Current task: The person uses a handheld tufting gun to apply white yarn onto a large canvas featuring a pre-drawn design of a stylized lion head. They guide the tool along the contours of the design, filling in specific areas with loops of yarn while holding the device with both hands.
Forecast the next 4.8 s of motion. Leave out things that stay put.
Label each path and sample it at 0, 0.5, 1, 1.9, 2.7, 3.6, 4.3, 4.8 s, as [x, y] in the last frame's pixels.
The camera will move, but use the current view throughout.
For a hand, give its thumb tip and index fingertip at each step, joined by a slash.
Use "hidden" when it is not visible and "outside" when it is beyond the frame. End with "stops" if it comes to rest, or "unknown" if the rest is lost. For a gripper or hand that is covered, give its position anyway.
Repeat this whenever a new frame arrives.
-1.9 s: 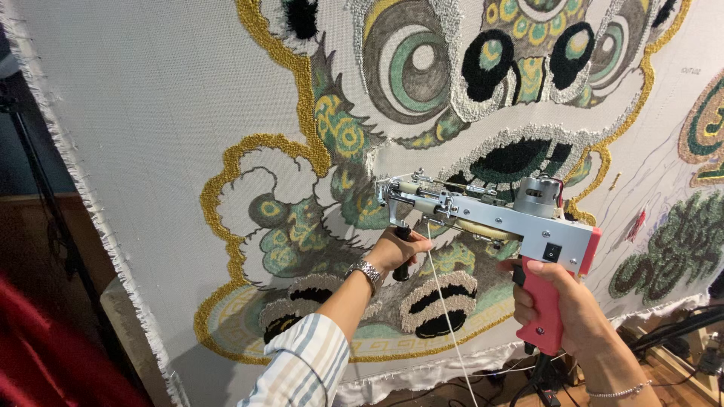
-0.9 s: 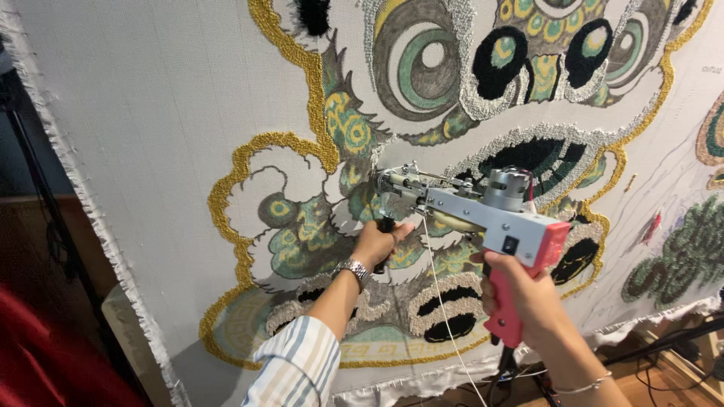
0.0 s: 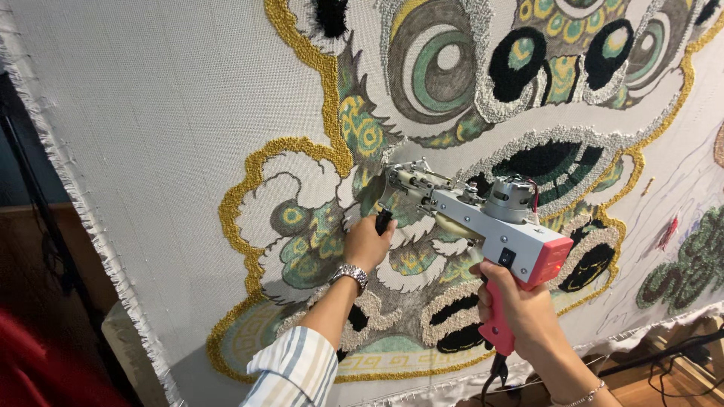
silver tufting gun with pink handle: [482, 224] [486, 222] [496, 219] [553, 216] [596, 211] [453, 197] [423, 268] [476, 229]
white yarn strand: [466, 243] [471, 247] [468, 265] [463, 301] [466, 323] [507, 353] [522, 269] [398, 362]
left hand: [396, 222]/[385, 233] [395, 218]/[389, 233] [395, 214]/[384, 222] [456, 219]/[462, 217] [481, 242]/[490, 249] [372, 239]/[380, 240] [348, 290]/[356, 290] [393, 267]/[402, 266]
right hand: [486, 266]/[477, 274] [487, 266]/[476, 271] [492, 257]/[484, 271] [586, 265]/[541, 262] [698, 282]/[593, 243] outside [562, 166]/[553, 167] [575, 288]/[524, 279]

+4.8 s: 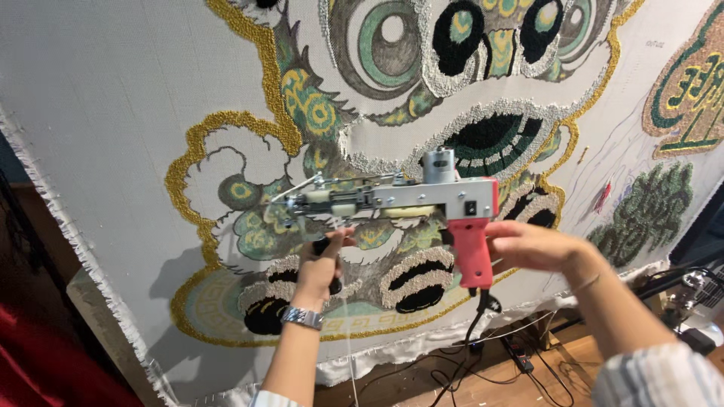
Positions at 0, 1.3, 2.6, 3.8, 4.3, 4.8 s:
silver tufting gun with pink handle: [419, 198] [495, 198] [481, 201] [478, 200] [462, 191] [438, 198]
white yarn strand: [346, 322] [392, 282] [381, 287] [379, 290] [380, 282] [374, 278]
left hand: [342, 236]/[351, 235] [410, 207]/[386, 227] [403, 214]/[374, 228] [400, 217]/[376, 231] [388, 210]/[364, 222] [361, 199]/[339, 201]
right hand: [496, 244]/[460, 241] [509, 232]/[498, 244] [496, 234]/[481, 249] [492, 232]/[481, 249] [470, 229]/[467, 242] [428, 241]/[422, 245]

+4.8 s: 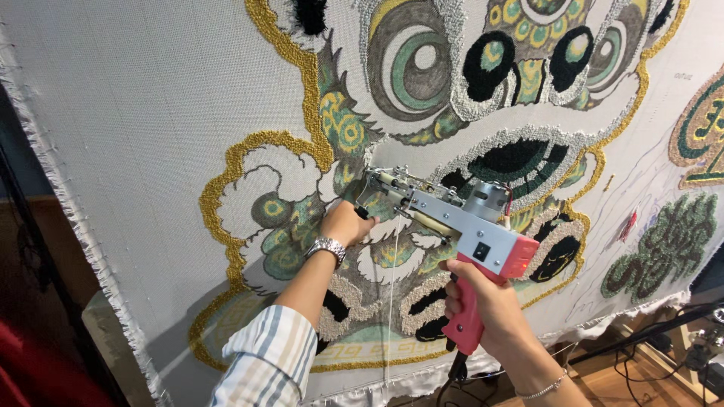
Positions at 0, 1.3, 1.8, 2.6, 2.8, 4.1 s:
silver tufting gun with pink handle: [459, 222] [466, 218] [462, 210] [469, 203] [470, 202] [514, 222]
white yarn strand: [391, 300] [413, 305] [413, 271] [405, 260] [406, 267] [411, 312]
left hand: [379, 220]/[357, 221] [383, 211]/[362, 217] [382, 206]/[363, 219] [385, 197]/[367, 210] [387, 197]/[369, 209] [422, 241]/[425, 245]
right hand: [454, 265]/[445, 269] [463, 267]/[453, 266] [458, 260]/[457, 262] [464, 253]/[461, 255] [467, 253]/[460, 252] [537, 282]/[509, 268]

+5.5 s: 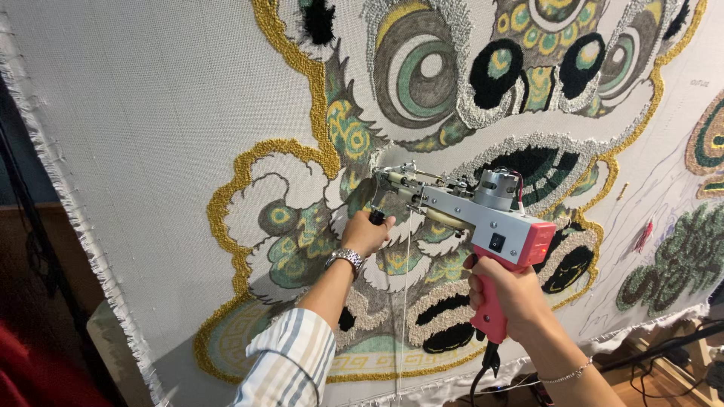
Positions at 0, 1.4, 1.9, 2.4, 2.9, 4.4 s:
silver tufting gun with pink handle: [473, 216] [498, 201] [537, 216] [552, 225] [524, 234] [473, 223]
white yarn strand: [405, 300] [434, 291] [443, 310] [444, 316] [423, 319] [412, 303]
left hand: [393, 220]/[384, 228] [420, 203]/[414, 207] [453, 220]/[452, 222] [450, 232]/[449, 232] [439, 250]/[437, 258] [408, 222]/[400, 232]
right hand: [475, 265]/[471, 268] [502, 257]/[491, 251] [560, 281]/[530, 264] [572, 292]/[535, 272] [547, 296]/[517, 281] [475, 274]/[469, 274]

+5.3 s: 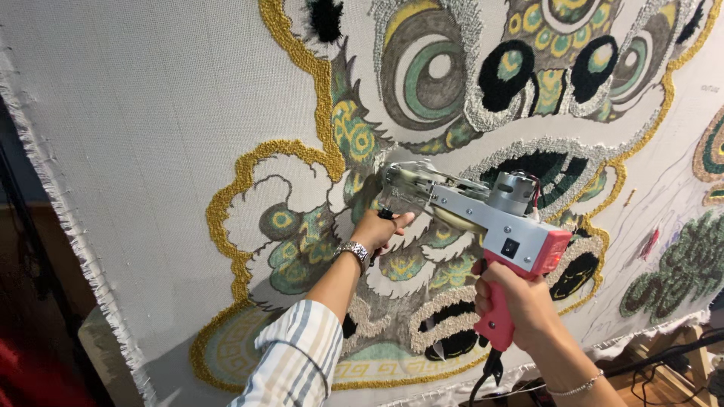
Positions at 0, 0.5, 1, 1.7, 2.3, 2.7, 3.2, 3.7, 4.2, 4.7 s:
silver tufting gun with pink handle: [483, 218] [490, 205] [507, 209] [558, 240] [544, 240] [503, 200] [381, 218] [442, 315] [455, 340] [476, 279]
white yarn strand: hidden hidden [477, 279] [490, 322] [478, 345] [459, 317] [482, 373] [639, 245] outside [376, 358]
left hand: [412, 216]/[403, 225] [415, 205]/[406, 213] [434, 213]/[431, 214] [474, 239]/[468, 239] [453, 275]/[462, 273] [411, 250]/[420, 253] [326, 273]/[335, 273] [365, 336]/[368, 336] [359, 325]/[357, 326] [388, 276]/[388, 279]
right hand: [484, 273]/[479, 272] [491, 261]/[485, 261] [517, 270]/[498, 259] [591, 308]/[551, 288] [673, 284]/[575, 265] [493, 370]/[509, 377] [668, 326]/[664, 331] [683, 109]/[653, 110] [549, 279]/[536, 263] [551, 295]/[514, 274]

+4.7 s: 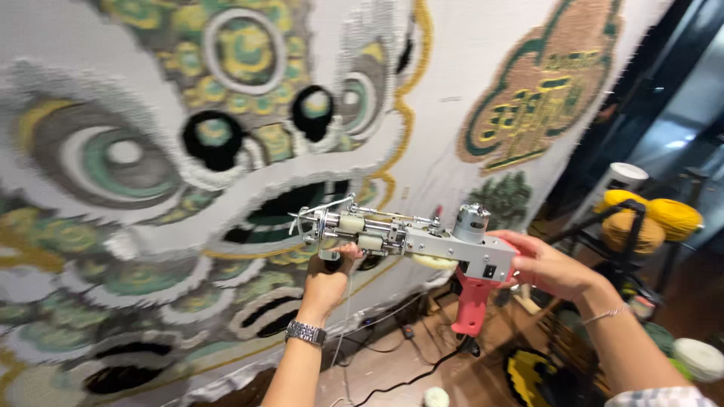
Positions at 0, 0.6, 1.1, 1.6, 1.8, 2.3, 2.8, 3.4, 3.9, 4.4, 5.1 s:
silver tufting gun with pink handle: [441, 249] [462, 238] [469, 241] [470, 257] [471, 257] [458, 256] [462, 253] [455, 255] [457, 259] [451, 257] [405, 247]
white yarn strand: [343, 328] [370, 301] [365, 314] [377, 326] [390, 312] [385, 314] [379, 316] [386, 315] [384, 323] [387, 321] [382, 309]
left hand: [354, 249]/[355, 251] [372, 257]/[380, 255] [383, 252]/[390, 250] [389, 257]/[385, 260] [397, 254]/[396, 254] [388, 258]/[377, 267] [400, 247]/[393, 237] [386, 243]/[376, 259] [385, 248]/[375, 261] [379, 243]/[366, 257] [333, 217]/[329, 217]
right hand: [512, 264]/[482, 240] [522, 248]/[489, 247] [515, 269]/[493, 271] [506, 291]/[485, 299] [504, 297]/[488, 297] [475, 291]/[473, 294] [476, 286]/[477, 293] [466, 286]/[470, 293] [465, 288]/[470, 295] [450, 281]/[456, 289] [396, 281]/[411, 275]

